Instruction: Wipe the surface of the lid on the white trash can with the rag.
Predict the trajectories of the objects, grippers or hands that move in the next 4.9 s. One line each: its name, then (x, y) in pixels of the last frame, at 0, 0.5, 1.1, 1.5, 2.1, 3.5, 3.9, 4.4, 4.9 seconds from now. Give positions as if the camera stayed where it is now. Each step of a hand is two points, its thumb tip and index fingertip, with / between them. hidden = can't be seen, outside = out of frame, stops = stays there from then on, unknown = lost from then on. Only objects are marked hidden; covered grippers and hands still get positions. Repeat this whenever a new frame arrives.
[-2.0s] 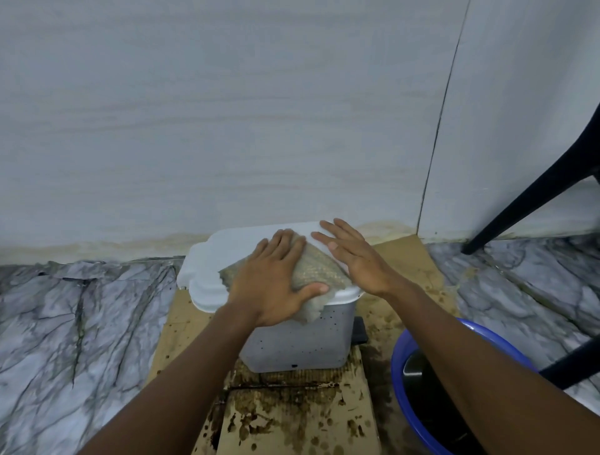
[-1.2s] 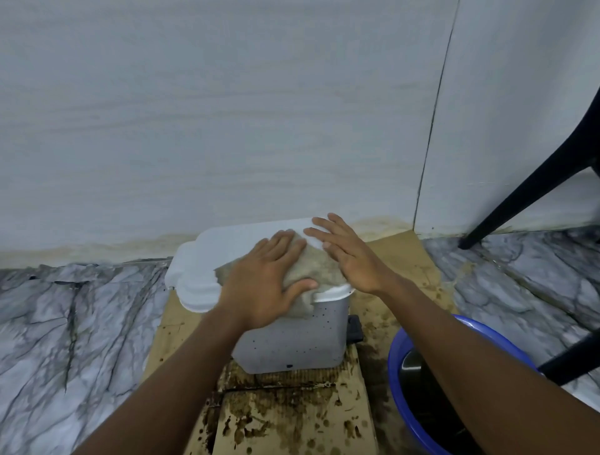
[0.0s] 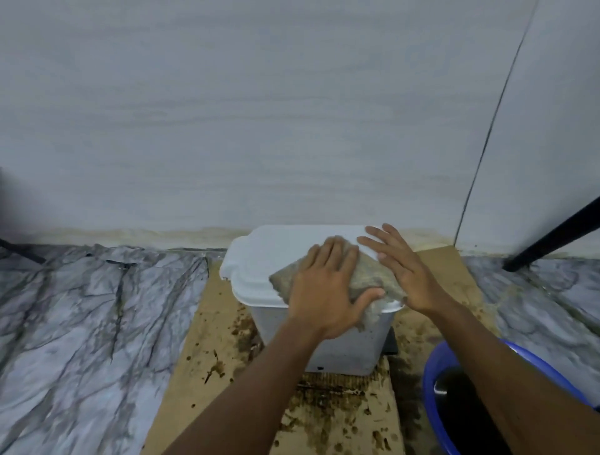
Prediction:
beige woven rag: (345, 277) (273, 274) (326, 283) (355, 279) (354, 282) (306, 286) (344, 282) (283, 280) (288, 257)
left hand: (377, 284)/(349, 244) (260, 259)/(226, 249) (369, 294)/(349, 257) (405, 297)/(379, 252) (403, 293)/(370, 253) (331, 295)/(312, 256) (397, 291)/(360, 252) (301, 307)/(288, 250) (288, 273)/(294, 230)
right hand: (376, 252)/(359, 239) (375, 253)/(357, 239) (372, 258)/(357, 246) (393, 248)/(370, 244) (399, 241)/(369, 247) (394, 247)/(370, 251) (401, 245)/(375, 245) (354, 318)/(350, 256) (361, 272)/(355, 226)

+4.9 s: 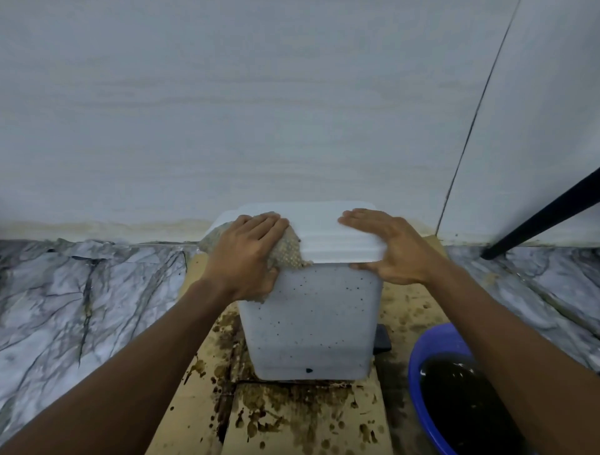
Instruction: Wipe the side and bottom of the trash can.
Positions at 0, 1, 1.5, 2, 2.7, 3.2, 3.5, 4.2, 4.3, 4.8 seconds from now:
beige woven rag: (272, 250) (292, 255) (293, 273) (317, 256) (335, 272) (334, 320) (332, 335) (331, 346) stops
white lidded pedal trash can: (307, 293) (307, 274) stops
left hand: (272, 267)/(277, 221) (313, 253)/(285, 221) (308, 278)/(277, 244) (342, 248)/(312, 220) (365, 284)/(367, 248) (354, 338)/(366, 305) (351, 353)/(367, 324) (354, 378)/(363, 343) (351, 370)/(363, 339) (350, 371)/(369, 344)
right hand: (348, 265)/(343, 216) (331, 207)/(336, 190) (333, 206)/(337, 190) (334, 208)/(339, 192) (338, 206)/(342, 191) stops

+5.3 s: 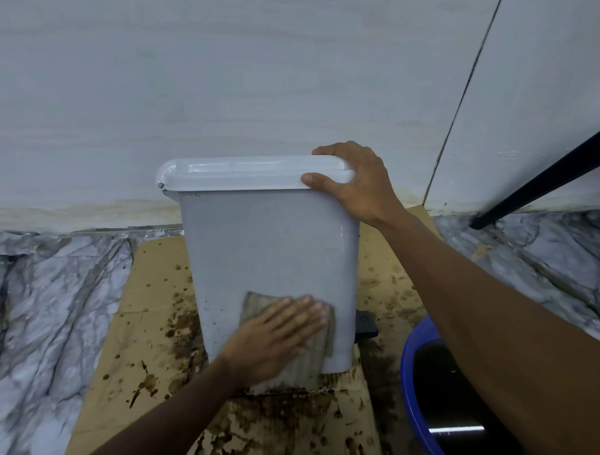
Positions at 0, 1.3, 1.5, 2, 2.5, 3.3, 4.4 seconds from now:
beige woven rag: (289, 336) (287, 278) (300, 302) (297, 310) (304, 328) (300, 299) (225, 242)
left hand: (305, 344)/(321, 309) (322, 293)/(311, 254) (323, 322)/(335, 289) (316, 337)/(332, 301) (324, 362)/(341, 325) (326, 319)/(334, 281) (249, 230)/(210, 198)

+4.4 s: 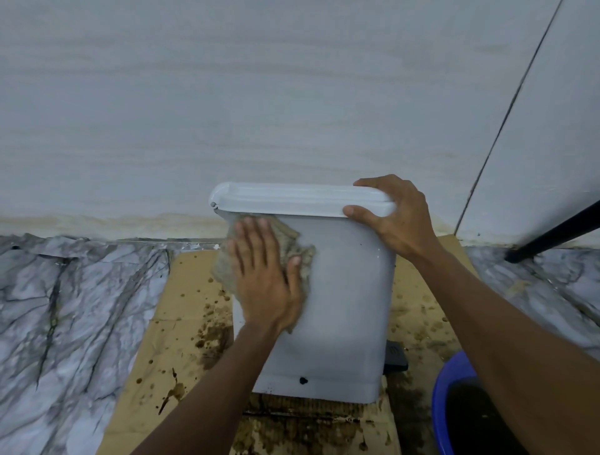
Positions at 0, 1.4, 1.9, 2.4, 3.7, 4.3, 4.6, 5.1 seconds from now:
beige woven rag: (267, 261) (275, 331) (277, 300) (278, 313) (285, 317) (329, 350) (324, 294) (344, 374)
left hand: (289, 251)/(256, 219) (299, 342)/(287, 303) (298, 298)/(267, 266) (298, 303)/(256, 282) (305, 300)/(254, 290) (353, 330)/(299, 329) (359, 309)/(343, 268) (354, 407)/(381, 384)

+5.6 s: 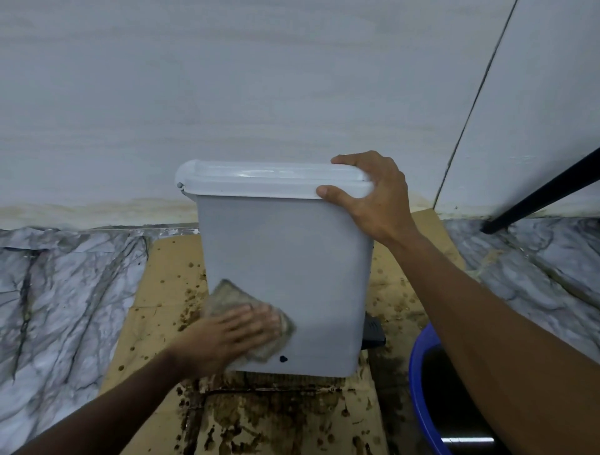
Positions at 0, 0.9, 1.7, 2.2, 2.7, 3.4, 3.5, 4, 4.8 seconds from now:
beige woven rag: (246, 319) (287, 309) (132, 169) (304, 208) (241, 232) (234, 240) (231, 244) (245, 258) (289, 234)
white lidded pedal trash can: (283, 268) (283, 266) (282, 285) (276, 310) (265, 339) (287, 318) (287, 320) (298, 311) (312, 336)
left hand: (248, 346)/(276, 321) (302, 337)/(318, 302) (120, 171)/(149, 165) (324, 188)/(329, 185) (240, 215)/(243, 214) (230, 230)/(221, 204) (229, 236)/(216, 209) (230, 254)/(233, 247) (289, 233)/(292, 204)
right hand: (322, 183)/(335, 161) (322, 181)/(335, 160) (323, 201)/(336, 173) (324, 274)/(342, 224) (283, 364)/(299, 284) (319, 255)/(331, 218) (310, 256)/(323, 217) (336, 190)/(337, 183) (303, 373)/(316, 258)

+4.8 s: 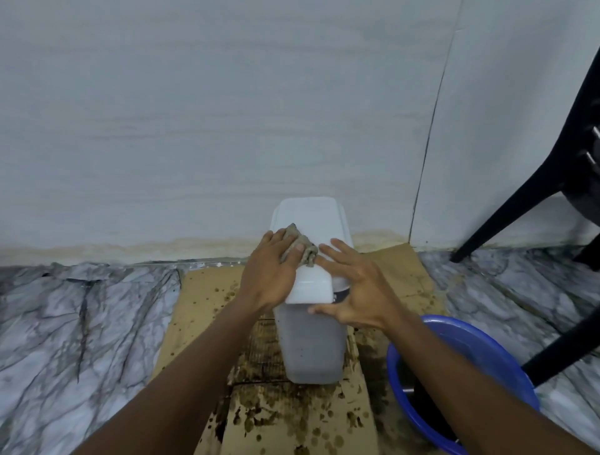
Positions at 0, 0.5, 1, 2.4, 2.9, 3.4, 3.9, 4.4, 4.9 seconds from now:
beige woven rag: (298, 244) (304, 226) (296, 199) (305, 234) (306, 233) (302, 239) (295, 307) (303, 279) (300, 265)
white lidded pedal trash can: (311, 296) (309, 288) (312, 271) (305, 258) (305, 259) (307, 259) (307, 254) stops
left hand: (298, 242)/(299, 229) (298, 213)/(305, 221) (285, 196)/(284, 184) (321, 231)/(295, 210) (330, 232)/(309, 206) (325, 246)/(310, 216) (324, 325)/(325, 293) (330, 293)/(324, 261) (321, 272)/(311, 243)
right hand: (306, 308)/(313, 256) (303, 281)/(308, 219) (307, 224)/(313, 191) (305, 186)/(311, 178) (307, 187)/(311, 179) (310, 189)/(314, 179) (309, 187)/(315, 178) (308, 185)/(315, 177) (305, 184)/(312, 177)

